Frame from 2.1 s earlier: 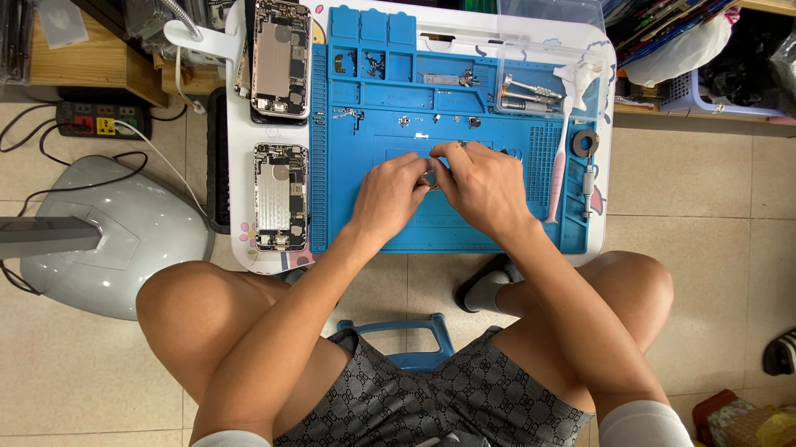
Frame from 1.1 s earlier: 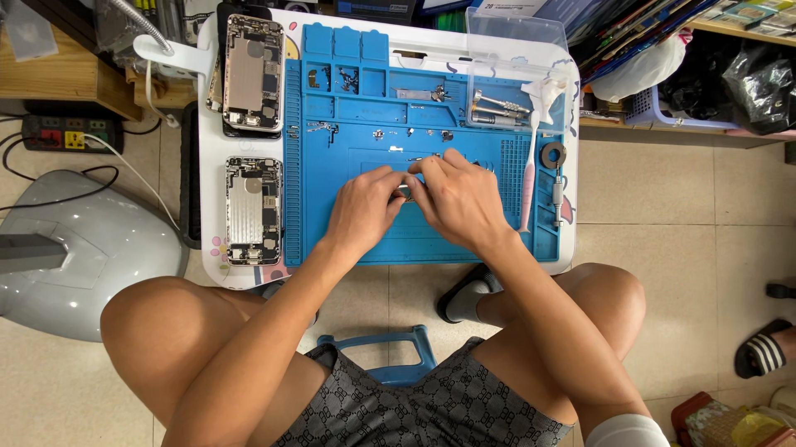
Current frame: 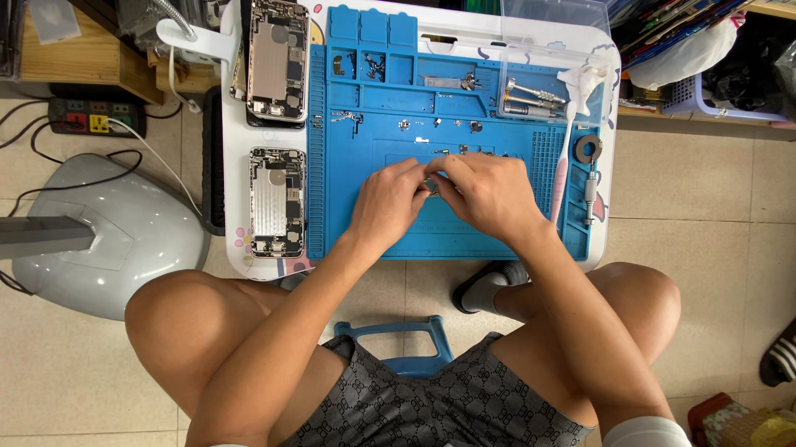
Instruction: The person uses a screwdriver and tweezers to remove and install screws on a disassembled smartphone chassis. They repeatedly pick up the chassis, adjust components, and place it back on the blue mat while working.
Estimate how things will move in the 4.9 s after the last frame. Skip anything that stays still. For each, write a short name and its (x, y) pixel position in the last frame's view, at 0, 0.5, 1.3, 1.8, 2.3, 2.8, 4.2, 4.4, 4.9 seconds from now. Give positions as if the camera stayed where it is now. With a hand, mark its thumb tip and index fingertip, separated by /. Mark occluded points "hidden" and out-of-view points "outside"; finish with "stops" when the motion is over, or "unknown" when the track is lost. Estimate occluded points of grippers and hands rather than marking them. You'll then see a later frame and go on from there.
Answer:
gold smartphone chassis: (432, 183) (432, 185) (432, 182) (453, 187) (456, 185) (454, 186) (451, 187) stops
light blue precision screwdriver: hidden hidden hidden (484, 209) (626, 177) (589, 189) (572, 191) stops
right hand: (439, 173)/(435, 170) (441, 169)/(441, 163) (446, 164)/(445, 162) (494, 193)/(492, 184) (630, 187)/(635, 174) (586, 194)/(592, 180) (624, 199)/(623, 199) (630, 192)/(628, 193) (492, 182)/(486, 173)

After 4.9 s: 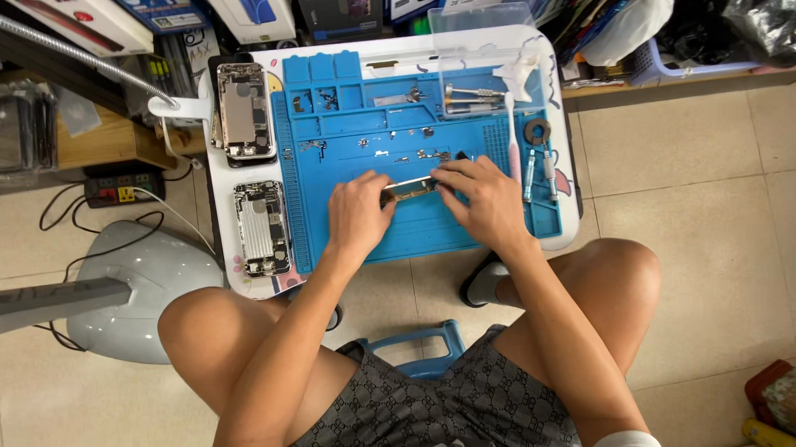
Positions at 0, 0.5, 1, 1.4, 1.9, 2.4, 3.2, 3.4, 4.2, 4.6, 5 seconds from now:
gold smartphone chassis: (409, 190) (407, 199) (399, 204) (407, 185) (414, 178) (410, 185) (408, 181) (407, 181) (404, 176) (400, 197) (409, 194)
left hand: (390, 201)/(392, 194) (384, 212)/(393, 183) (387, 196)/(381, 173) (417, 205)/(415, 191) (403, 201)/(416, 192) (401, 208)/(411, 207) (390, 207)/(398, 212) (390, 206)/(396, 213) (396, 206)/(395, 191) (380, 205)/(385, 183) (381, 203)/(384, 199)
right hand: (442, 185)/(435, 177) (433, 185)/(430, 182) (435, 201)/(432, 198) (451, 184)/(445, 196) (455, 192)/(457, 198) (450, 205)/(453, 208) (445, 194)/(450, 200) (443, 195)/(446, 201) (449, 183)/(448, 186) (425, 185)/(424, 184) (445, 179)/(442, 168)

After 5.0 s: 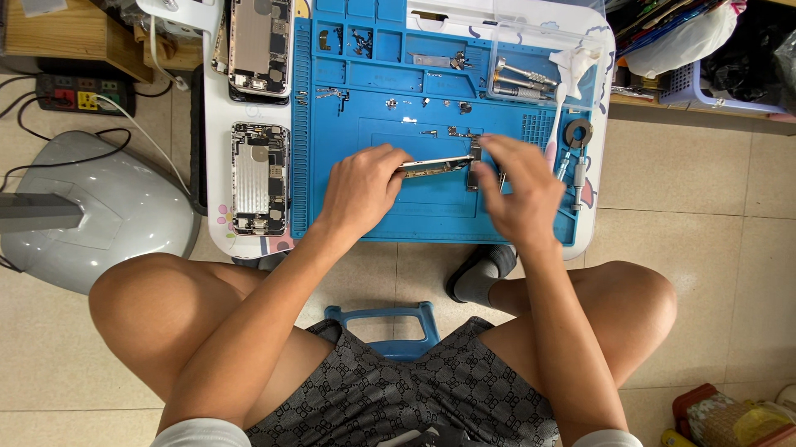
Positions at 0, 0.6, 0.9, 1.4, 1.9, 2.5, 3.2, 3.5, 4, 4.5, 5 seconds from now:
gold smartphone chassis: (433, 166) (433, 166) (433, 164) (432, 164) (431, 167) (423, 165) (422, 165) (419, 166) stops
light blue precision screwdriver: (563, 166) (563, 166) (563, 166) (582, 179) (486, 183) (430, 164) (426, 166) (407, 170) hidden hidden hidden
right hand: (480, 157)/(480, 144) (564, 178)/(570, 187) (560, 185)/(563, 191) (578, 197)/(583, 203) (498, 181)/(496, 174) (434, 162)/(439, 165) (430, 163)/(435, 165) (430, 161)/(423, 158) (420, 161)/(413, 153) (421, 157)/(424, 152) (415, 160)/(412, 154)

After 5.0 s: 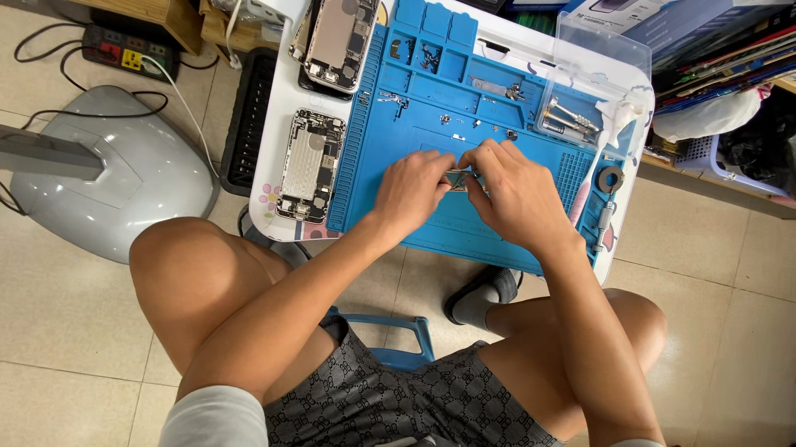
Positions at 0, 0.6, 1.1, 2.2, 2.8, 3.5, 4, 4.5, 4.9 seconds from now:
gold smartphone chassis: (458, 179) (455, 176) (451, 175) (453, 177) (452, 177) (448, 175) (451, 175) (462, 177) (494, 160)
light blue precision screwdriver: hidden hidden hidden hidden hidden hidden hidden (490, 175) (620, 189)
left hand: (442, 187)/(453, 169) (443, 187)/(447, 175) (446, 186)/(448, 176) (442, 188)/(450, 171) (443, 190)/(448, 174) (444, 188)/(448, 178) (442, 188)/(448, 174) (443, 184)/(458, 162) (476, 164)/(483, 133)
right hand: (470, 174)/(470, 168) (465, 156)/(463, 151) (461, 158)/(461, 155) (471, 158)/(473, 160) (466, 159)/(469, 161) (463, 159)/(472, 165) (467, 158)/(471, 159) (475, 163)/(479, 152) (635, 176)/(639, 176)

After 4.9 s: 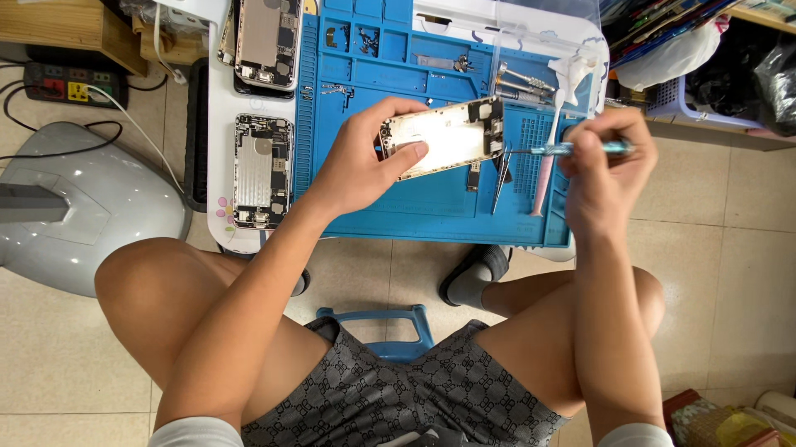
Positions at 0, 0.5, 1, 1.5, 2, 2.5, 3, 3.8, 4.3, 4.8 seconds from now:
gold smartphone chassis: (442, 138) (462, 166) (481, 188) (475, 198) (466, 196) (476, 194) (427, 173) (439, 178) stops
light blue precision screwdriver: (572, 149) (555, 243) (511, 253) (509, 261) (500, 257) (501, 248) (507, 181) (461, 188) (455, 192) (453, 192)
left hand: (423, 144)/(427, 111) (437, 171)/(456, 129) (456, 187)/(482, 151) (455, 202)/(485, 169) (446, 203)/(478, 170) (452, 201)/(480, 174) (402, 178)/(416, 159) (407, 188)/(425, 181) (402, 189)/(419, 183) (402, 189)/(417, 182)
right hand: (582, 133)/(589, 132) (520, 223)/(518, 224) (500, 205)/(479, 216) (486, 217)/(477, 229) (473, 216)/(466, 226) (478, 209)/(471, 219) (525, 160)/(510, 172) (455, 177)/(457, 186) (442, 184)/(450, 190) (440, 184)/(448, 188)

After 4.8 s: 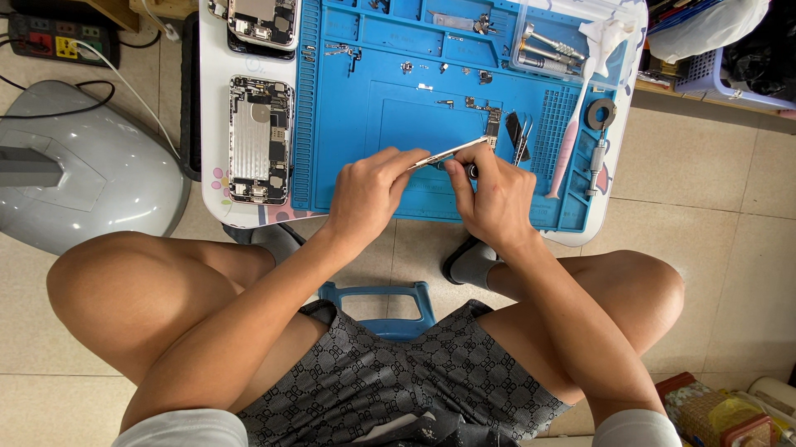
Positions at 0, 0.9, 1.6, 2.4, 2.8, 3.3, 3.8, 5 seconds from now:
gold smartphone chassis: (445, 155) (440, 157) (433, 162) (429, 157) (424, 158) (421, 155) stops
left hand: (410, 164)/(427, 157) (412, 167)/(426, 160) (412, 165)/(426, 158) (410, 162)/(420, 156) (409, 161)/(414, 155) stops
right hand: (452, 160)/(460, 164) (446, 166)/(441, 157) (445, 167)/(440, 154) (438, 151)/(433, 141) (432, 154)/(430, 146) (423, 142)/(428, 139) (423, 135)/(424, 131) (420, 135)/(429, 138)

